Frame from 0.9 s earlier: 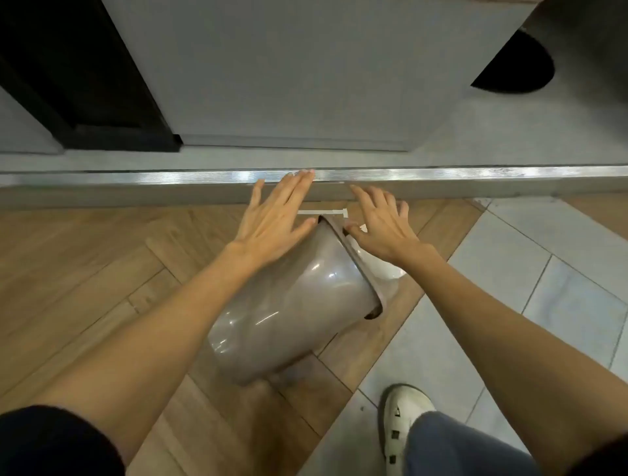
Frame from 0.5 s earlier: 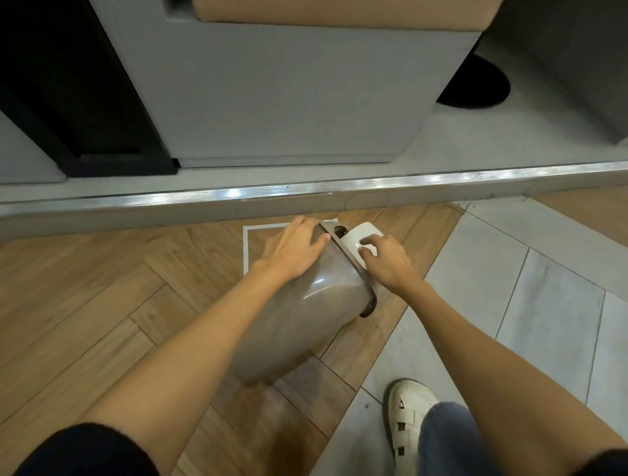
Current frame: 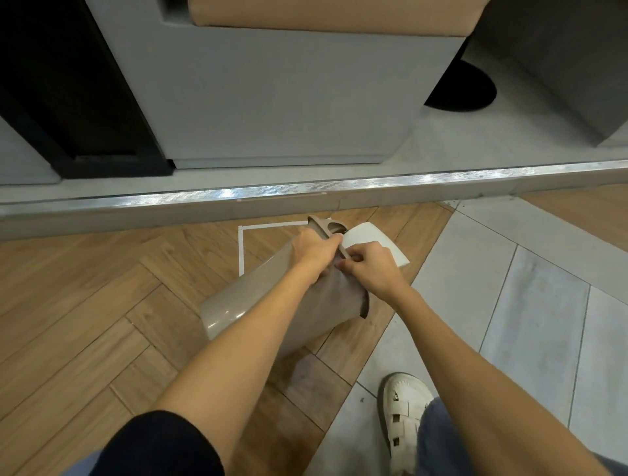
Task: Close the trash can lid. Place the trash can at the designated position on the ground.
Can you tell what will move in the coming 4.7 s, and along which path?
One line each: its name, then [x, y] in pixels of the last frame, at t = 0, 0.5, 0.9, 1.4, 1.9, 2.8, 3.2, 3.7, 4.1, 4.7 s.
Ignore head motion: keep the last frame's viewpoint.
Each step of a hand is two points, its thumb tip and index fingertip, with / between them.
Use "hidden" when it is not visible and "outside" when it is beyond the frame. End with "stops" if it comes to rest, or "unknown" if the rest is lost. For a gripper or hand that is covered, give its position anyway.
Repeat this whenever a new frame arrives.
taupe trash can with white swing lid: [304, 292] [318, 273] [313, 268] [309, 269] [309, 273] [305, 281] [298, 249] [295, 215] [297, 206] [297, 204]
left hand: [340, 234]/[322, 243] [316, 223]/[308, 226] [276, 230]/[259, 233] [253, 240]/[247, 243] [225, 259]/[241, 275] [227, 247]/[259, 251] [225, 224]/[253, 228] [233, 201]/[243, 199] [237, 190]/[249, 191] [237, 188]/[256, 195]
right hand: [337, 260]/[345, 270] [404, 197]/[397, 189] [380, 258]/[370, 261] [376, 259]/[361, 258] [409, 244]/[405, 247] [370, 269]/[347, 263] [359, 237]/[341, 231] [350, 206]/[334, 203] [350, 194]/[334, 191] [350, 192]/[336, 198]

